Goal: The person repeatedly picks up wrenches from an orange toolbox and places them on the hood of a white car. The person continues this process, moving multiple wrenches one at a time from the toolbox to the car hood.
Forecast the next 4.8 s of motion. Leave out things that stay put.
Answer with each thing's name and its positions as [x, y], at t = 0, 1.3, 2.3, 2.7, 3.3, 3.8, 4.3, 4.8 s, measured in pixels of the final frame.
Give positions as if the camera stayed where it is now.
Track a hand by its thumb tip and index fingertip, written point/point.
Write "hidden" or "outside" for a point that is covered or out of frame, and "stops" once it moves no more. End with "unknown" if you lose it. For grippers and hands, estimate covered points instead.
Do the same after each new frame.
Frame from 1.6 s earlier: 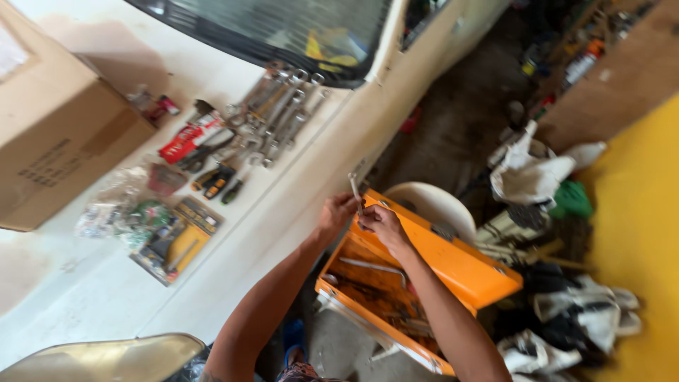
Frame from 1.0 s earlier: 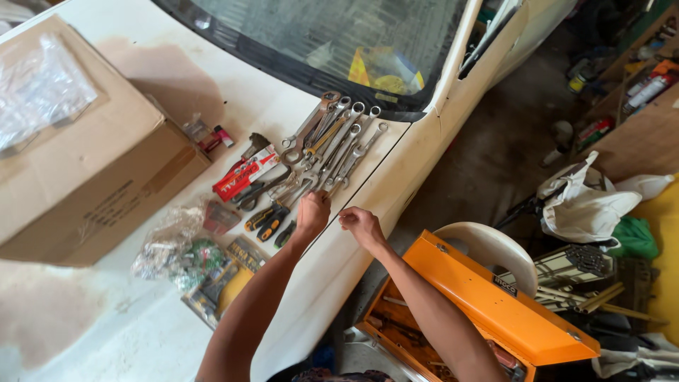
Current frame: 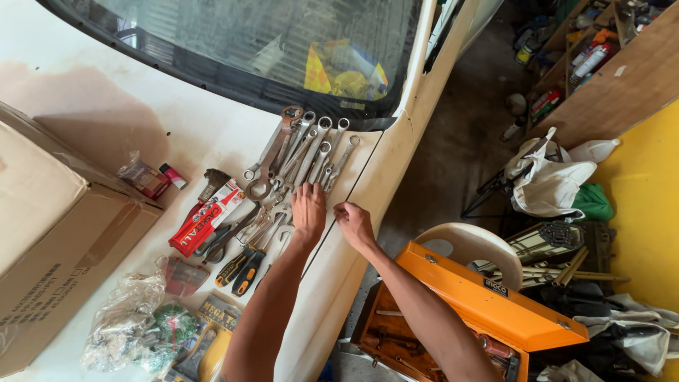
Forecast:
silver offset ring wrench: hidden hidden [444, 339] [441, 338] [444, 340] [455, 323] [435, 318] [401, 282]
left hand: [323, 194]/[318, 190] [482, 315]/[491, 306] [420, 337]/[419, 334] [417, 337]/[416, 329] [421, 328]/[418, 326] [449, 329]/[454, 316] [439, 329]/[431, 326] [400, 293]/[397, 279]
right hand: [336, 213]/[335, 210] [490, 306]/[481, 301] [457, 348]/[460, 341] [457, 349]/[467, 333] [468, 346]/[464, 344] [468, 349]/[462, 343] [448, 332]/[444, 325] [415, 273]/[410, 274]

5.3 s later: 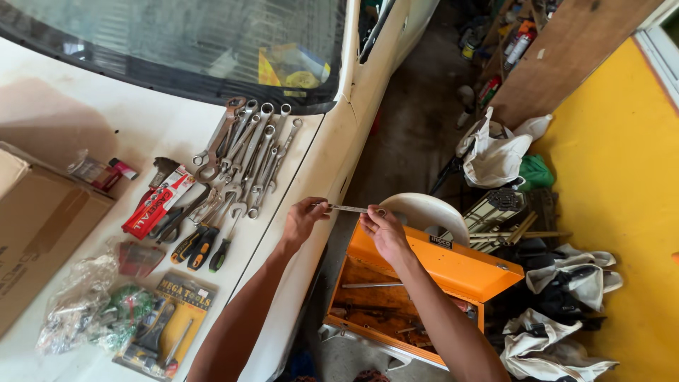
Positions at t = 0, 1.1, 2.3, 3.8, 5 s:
silver offset ring wrench: [348, 209] [275, 184] [259, 157] hidden hidden
tarnished thick metal wrench: [416, 302] [416, 302] [416, 302] [416, 302] [425, 290]
left hand: [325, 205]/[325, 204] [261, 209]/[253, 209] [338, 206]/[331, 182] [377, 304]/[378, 304] [387, 308]/[386, 307]
right hand: [371, 211]/[371, 210] [289, 172]/[286, 160] [333, 192]/[324, 186] [429, 324]/[428, 317] [417, 305]/[416, 301]

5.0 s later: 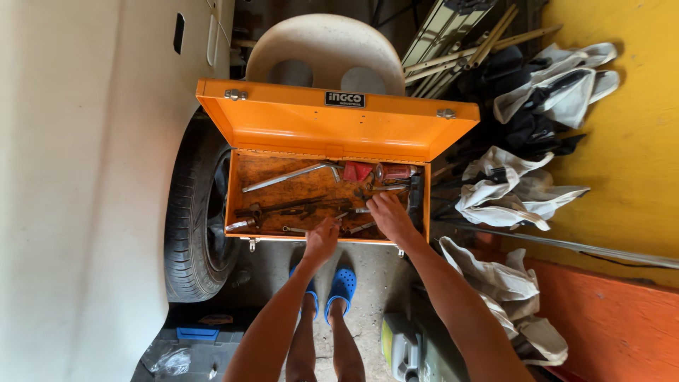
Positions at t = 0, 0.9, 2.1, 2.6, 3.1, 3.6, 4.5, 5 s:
tarnished thick metal wrench: [384, 190] [366, 226] [131, 229] outside outside outside hidden hidden
left hand: [336, 226]/[337, 222] [344, 227]/[353, 214] [101, 280]/[94, 252] outside outside outside outside [166, 192]/[152, 166]
right hand: [375, 212]/[373, 208] [397, 246]/[393, 232] [166, 194]/[174, 165] outside outside outside outside [238, 201]/[228, 185]

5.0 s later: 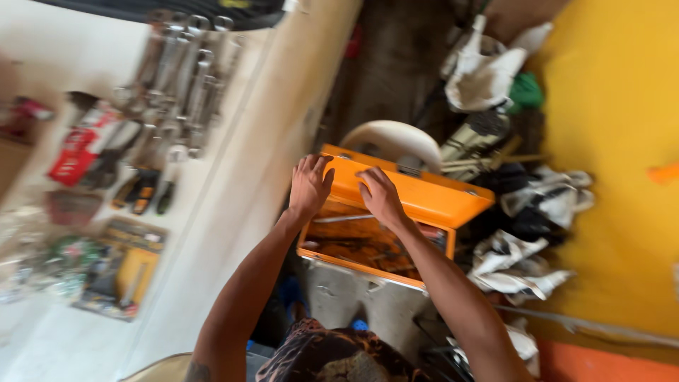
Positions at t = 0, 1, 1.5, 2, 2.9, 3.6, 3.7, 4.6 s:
silver combination wrench: hidden [398, 244] [398, 244] [398, 241] [407, 233] [405, 225] [406, 224] [413, 206]
short slim steel wrench: hidden [376, 241] [376, 241] [370, 243] [376, 242] [397, 227] [399, 226] [401, 208]
left hand: [332, 172]/[331, 159] [361, 248]/[361, 241] [373, 250]/[372, 244] [361, 247]/[361, 240] [371, 252]/[368, 250] [391, 239]/[388, 237] [394, 235]/[391, 233] [390, 220]/[389, 218]
right hand: [360, 185]/[359, 176] [406, 265]/[406, 263] [401, 257]/[396, 250] [407, 251]/[407, 249] [403, 248]/[405, 246] [394, 237]/[393, 236] [397, 237]/[396, 233] [401, 211]/[396, 205]

